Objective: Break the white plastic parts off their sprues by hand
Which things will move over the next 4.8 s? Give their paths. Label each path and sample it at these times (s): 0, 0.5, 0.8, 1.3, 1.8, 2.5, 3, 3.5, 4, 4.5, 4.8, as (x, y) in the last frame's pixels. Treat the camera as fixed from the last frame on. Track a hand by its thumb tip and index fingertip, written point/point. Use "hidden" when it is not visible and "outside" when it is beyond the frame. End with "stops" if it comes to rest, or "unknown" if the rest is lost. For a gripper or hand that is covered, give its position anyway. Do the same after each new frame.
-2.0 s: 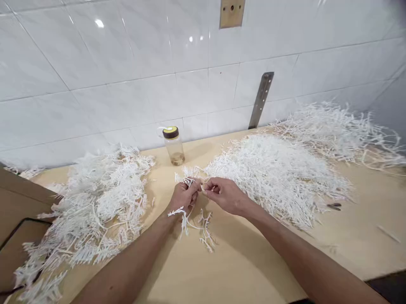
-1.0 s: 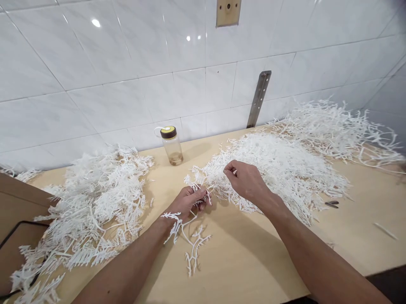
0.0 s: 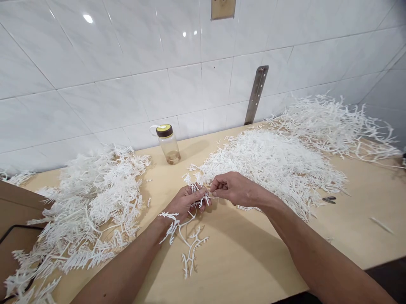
white branching plastic sprue: (189, 221) (189, 225) (188, 225) (193, 221) (192, 221) (191, 221) (190, 221) (193, 223) (197, 225) (195, 220) (197, 221)
left hand: (208, 189)/(209, 201) (213, 200)/(205, 211) (211, 195)/(209, 208) (208, 191)/(208, 192) (206, 191)/(204, 193) (205, 187)/(200, 196) (208, 192)/(208, 196) (206, 185)/(201, 198) (210, 192)/(204, 199) (204, 184)/(200, 193) (205, 184)/(200, 196)
right hand: (216, 192)/(215, 196) (206, 184)/(205, 181) (205, 184)/(210, 190) (205, 180)/(213, 191) (203, 180)/(214, 192) (209, 184)/(209, 188) (213, 184)/(214, 189) (213, 185)/(214, 190) (223, 173)/(220, 177) (206, 186)/(206, 188) (206, 185)/(206, 188)

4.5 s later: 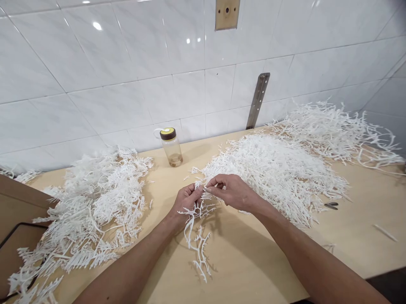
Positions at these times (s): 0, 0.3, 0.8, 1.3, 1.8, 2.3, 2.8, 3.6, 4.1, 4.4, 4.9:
right hand: (209, 188)/(208, 190) (209, 188)/(208, 191) (211, 188)/(210, 194) (216, 177)/(217, 177) (208, 188)/(208, 191) (220, 175)/(219, 176) (207, 191)/(206, 192) (209, 189)/(212, 193) (212, 191)/(211, 195) (214, 192)/(215, 198) (211, 191)/(214, 198)

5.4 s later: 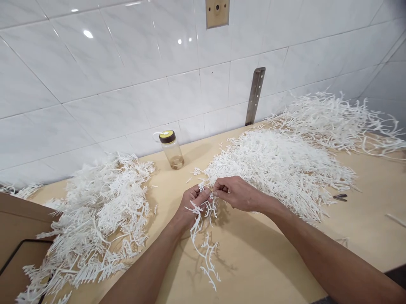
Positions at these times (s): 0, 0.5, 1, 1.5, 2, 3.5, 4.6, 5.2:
white branching plastic sprue: (203, 226) (209, 224) (207, 222) (209, 223) (208, 223) (205, 215) (205, 216) (195, 220)
left hand: (214, 189)/(211, 196) (213, 188)/(211, 194) (206, 189)/(205, 196) (207, 189)/(205, 197) (207, 190)/(206, 196) (203, 185)/(202, 191) stops
right hand: (217, 192)/(220, 198) (217, 191)/(220, 198) (209, 194)/(212, 201) (212, 196)/(215, 201) (212, 194)/(210, 198) (207, 190)/(203, 188) (207, 192)/(206, 196) (207, 193)/(206, 196)

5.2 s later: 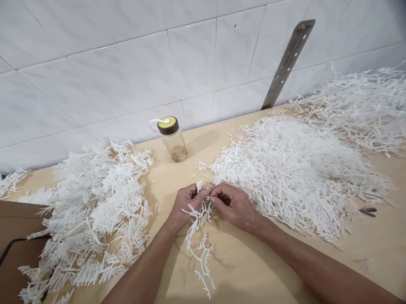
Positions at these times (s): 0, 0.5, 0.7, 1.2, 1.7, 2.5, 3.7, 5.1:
right hand: (214, 197)/(212, 201) (214, 200)/(212, 202) (212, 201)/(213, 204) (211, 197)/(212, 202) (214, 197)/(213, 201) (226, 182)/(226, 182) (215, 190)/(216, 193) (216, 186)/(215, 190)

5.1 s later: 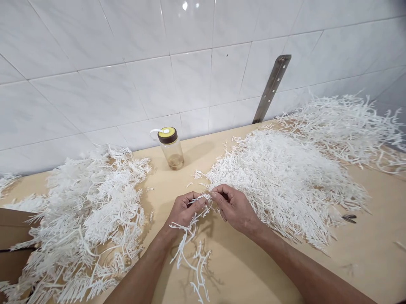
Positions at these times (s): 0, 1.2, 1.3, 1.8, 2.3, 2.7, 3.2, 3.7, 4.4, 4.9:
white branching plastic sprue: (192, 236) (191, 237) (193, 237) (203, 235) (203, 230) (204, 228) (207, 229) stops
left hand: (207, 200)/(206, 205) (205, 195)/(203, 200) (206, 196)/(202, 194) (207, 199)/(194, 190) (201, 198)/(196, 190) (200, 199)/(199, 199) (203, 203)/(204, 199) (203, 202)/(203, 204) (203, 203)/(206, 205) (204, 204)/(208, 205)
right hand: (212, 193)/(211, 198) (210, 197)/(208, 196) (211, 196)/(210, 199) (213, 195)/(214, 200) (213, 196)/(210, 195) (210, 198)/(209, 196) (210, 198)/(209, 197) (211, 202)/(206, 201) (214, 198)/(209, 200) (215, 197)/(210, 201)

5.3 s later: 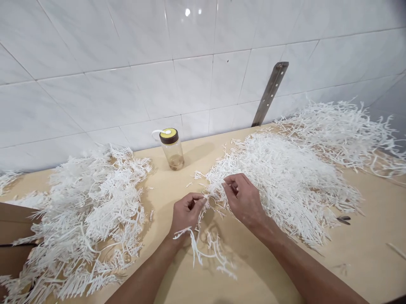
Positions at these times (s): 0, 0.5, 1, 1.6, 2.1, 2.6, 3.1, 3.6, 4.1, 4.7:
white branching plastic sprue: (201, 234) (193, 231) (193, 235) (193, 237) (196, 238) (196, 239) (190, 237) (192, 237) (190, 236) (190, 240)
left hand: (206, 200)/(206, 202) (200, 193)/(200, 198) (203, 194)/(201, 201) (207, 197)/(204, 204) (207, 197)/(205, 204) (206, 197)/(203, 203) (202, 195)/(200, 202) (205, 195)/(202, 201) (206, 198)/(203, 202) (206, 200)/(202, 206)
right hand: (227, 183)/(226, 184) (208, 197)/(206, 196) (206, 202)/(205, 199) (208, 200)/(207, 201) (211, 201)/(210, 204) (210, 200)/(211, 206) (220, 186)/(221, 186) (208, 202)/(208, 206) (209, 203)/(210, 212) (219, 193)/(220, 197)

